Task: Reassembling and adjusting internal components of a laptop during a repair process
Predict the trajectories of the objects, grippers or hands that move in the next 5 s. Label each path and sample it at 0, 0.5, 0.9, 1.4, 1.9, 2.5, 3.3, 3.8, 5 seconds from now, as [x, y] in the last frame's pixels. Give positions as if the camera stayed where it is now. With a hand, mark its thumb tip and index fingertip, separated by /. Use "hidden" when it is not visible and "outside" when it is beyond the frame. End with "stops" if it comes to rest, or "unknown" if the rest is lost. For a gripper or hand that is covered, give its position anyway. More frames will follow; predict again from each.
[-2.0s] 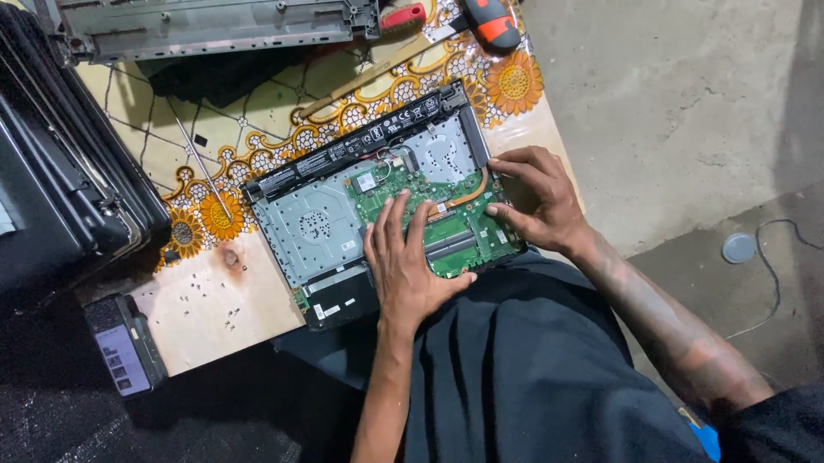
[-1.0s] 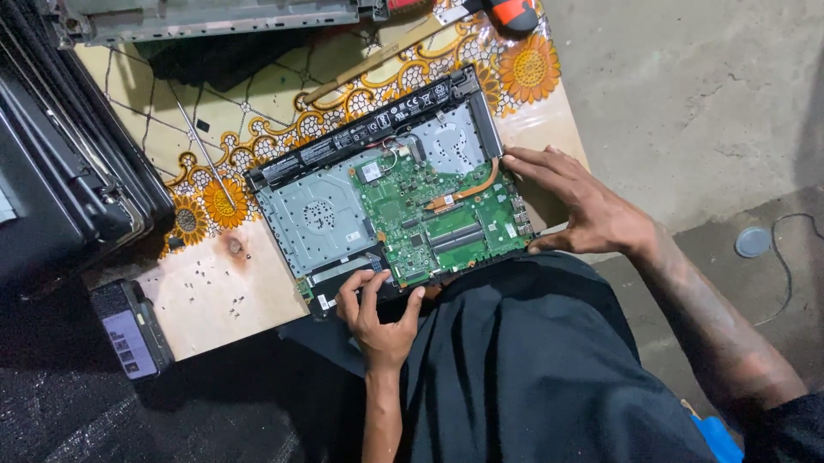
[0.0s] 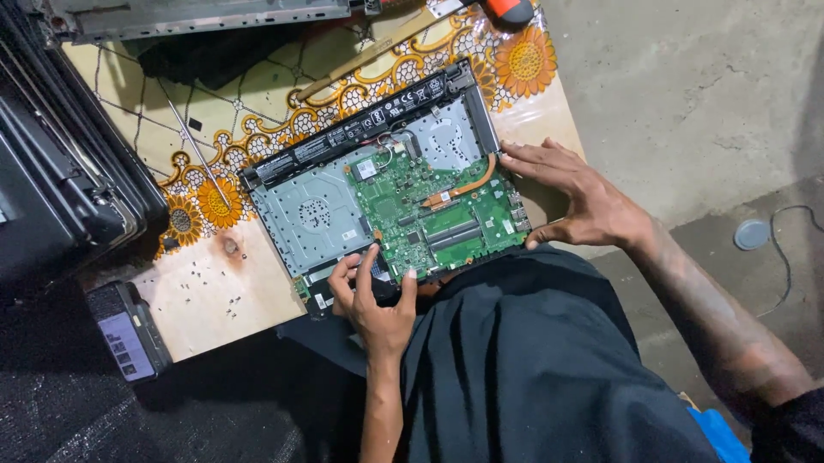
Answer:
left hand: [405, 271]/[376, 247] [390, 260]/[375, 247] [396, 264]/[379, 254] [427, 280]/[411, 261] [441, 280]/[431, 274] [442, 282]/[422, 276] [441, 280]/[427, 271] [446, 278]/[367, 239] [444, 280]/[367, 252]
right hand: [521, 255]/[501, 159] [526, 255]/[502, 160] [526, 256]/[501, 161] [524, 256]/[502, 161] [523, 254]/[504, 159] [521, 251]/[504, 162] [537, 246]/[509, 154] [537, 220]/[508, 156] [475, 171]/[499, 135]

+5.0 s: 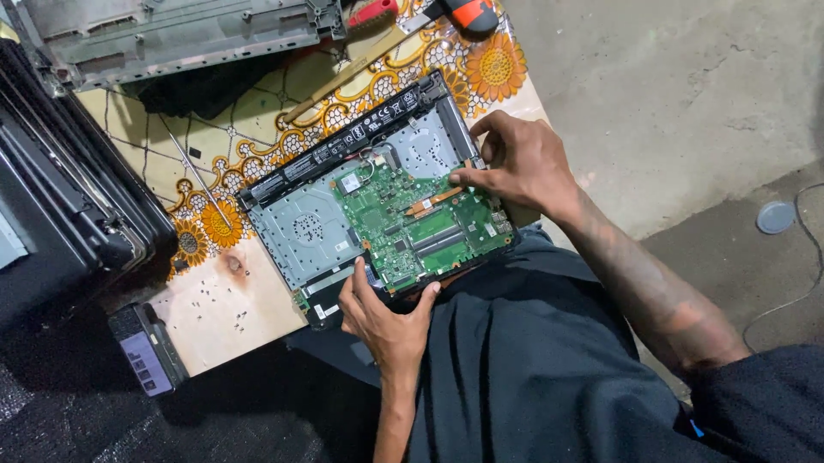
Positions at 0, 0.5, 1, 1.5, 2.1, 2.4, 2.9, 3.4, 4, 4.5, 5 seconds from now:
left hand: [435, 284]/[358, 261] [434, 281]/[355, 264] [428, 284]/[379, 276] [427, 284]/[381, 276] [425, 285]/[383, 281] [423, 286]/[383, 282] [425, 284]/[375, 271] [423, 281]/[386, 276] [426, 282]/[385, 276] [438, 279]/[407, 234] [381, 290]/[390, 244]
right hand: [455, 176]/[477, 139] [464, 160]/[483, 155] [468, 159]/[488, 162] [512, 185]/[486, 143] [501, 161]/[487, 153] [492, 168]/[486, 153] [490, 175]/[483, 150] [506, 221]/[491, 174] [505, 222]/[489, 176] [503, 223]/[488, 179] [500, 237]/[486, 179]

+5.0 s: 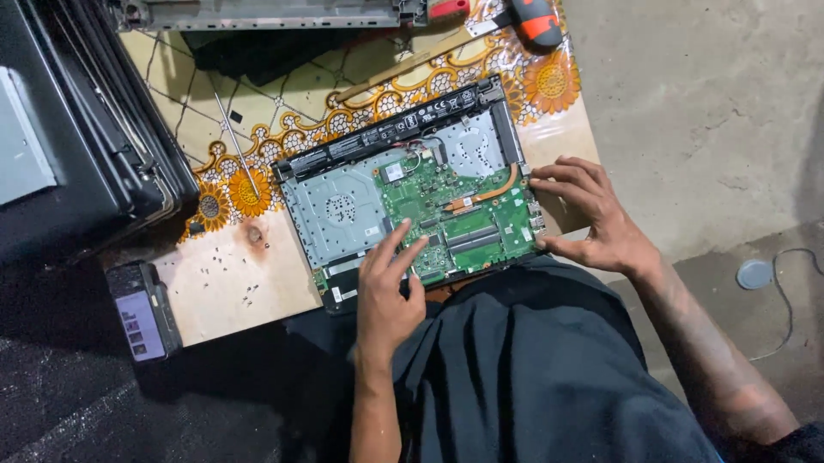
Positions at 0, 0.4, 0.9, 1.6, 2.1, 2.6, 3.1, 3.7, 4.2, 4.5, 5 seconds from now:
left hand: [411, 279]/[428, 234] [433, 294]/[422, 253] [426, 295]/[415, 253] [428, 285]/[417, 257] [442, 304]/[425, 287] [437, 306]/[427, 290] [435, 308]/[422, 285] [446, 314]/[449, 300] [436, 306]/[429, 285] [430, 305]/[431, 286] [435, 311]/[436, 307]
right hand: [534, 243]/[530, 185] [531, 259]/[529, 186] [532, 257]/[529, 185] [530, 264]/[530, 184] [537, 260]/[534, 183] stops

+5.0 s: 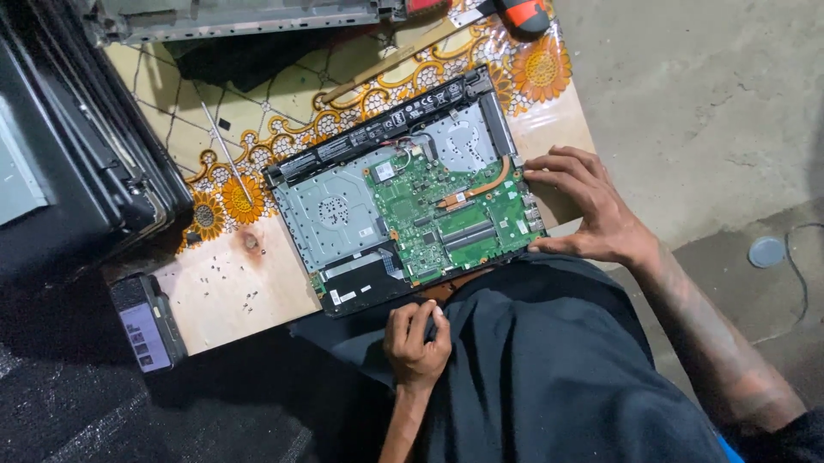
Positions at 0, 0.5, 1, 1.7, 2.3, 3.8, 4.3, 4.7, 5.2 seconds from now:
small red-handled brush: [424, 4] [424, 4] [424, 4] [424, 4] [424, 4] [424, 4] [446, 104] [465, 187] [490, 281]
left hand: [433, 309]/[433, 304] [430, 303]/[432, 283] [438, 285]/[437, 285] [431, 285]/[423, 277] [423, 291]/[436, 286] [426, 303]/[445, 282] [424, 296]/[440, 283] [426, 292]/[442, 285] [426, 287]/[440, 285]
right hand: [532, 251]/[526, 176] [524, 252]/[523, 177] [524, 251]/[523, 178] [526, 249]/[524, 175] [524, 249]/[522, 176] [485, 126]/[477, 105] [437, 18]/[422, 1] [533, 190]/[529, 184] [534, 287]/[509, 271]

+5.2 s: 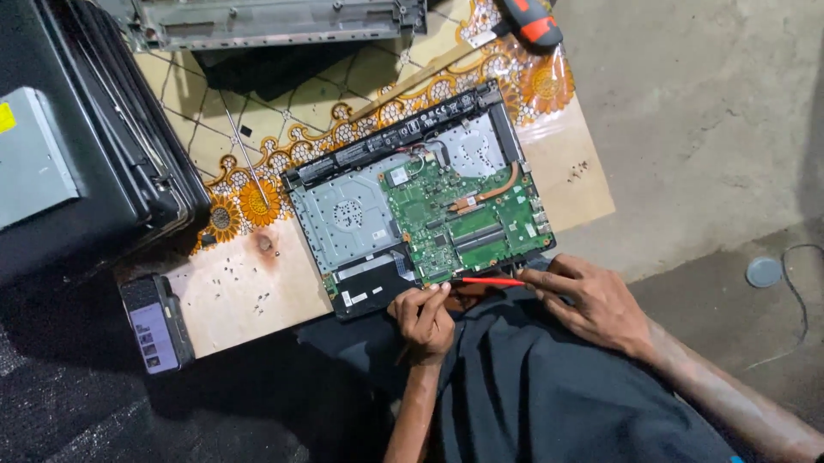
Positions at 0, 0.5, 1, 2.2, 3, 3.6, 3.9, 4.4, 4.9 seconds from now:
small red-handled brush: [500, 282] [501, 281] [499, 282] [488, 279] [489, 275] [489, 277] [491, 281] [490, 292] [527, 250]
left hand: [436, 288]/[451, 286] [440, 287]/[453, 288] [440, 287]/[453, 287] [440, 289]/[436, 277] [448, 292]/[448, 275] [440, 291]/[454, 286] [436, 292]/[452, 287] [432, 302]/[441, 315] [441, 285]/[437, 275]
right hand: [543, 288]/[517, 273] [541, 291]/[517, 272] [539, 288]/[516, 273] [530, 281]/[506, 271] [539, 285]/[516, 272] [540, 287]/[513, 273] [528, 288]/[509, 276] [527, 283]/[520, 286] [549, 258]/[545, 247]

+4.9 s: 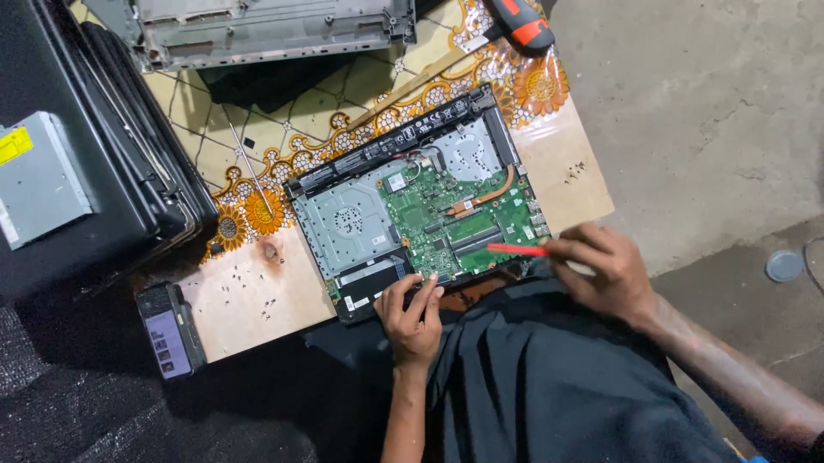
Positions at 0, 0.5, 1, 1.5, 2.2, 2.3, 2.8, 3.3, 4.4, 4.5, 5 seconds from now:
small red-handled brush: [524, 251] [518, 211] [524, 202] [523, 202] [523, 203] [523, 203] [523, 204] [523, 204] [525, 205] [525, 206] [495, 146]
right hand: [547, 259]/[542, 248] [538, 224]/[538, 212] [535, 218]/[537, 204] [535, 220]/[533, 204] [536, 220]/[534, 205] [536, 219]/[535, 206] [537, 220]/[534, 206] [537, 221]/[534, 206] [536, 221]/[534, 206] [536, 220]/[534, 206] [529, 166]/[517, 149]

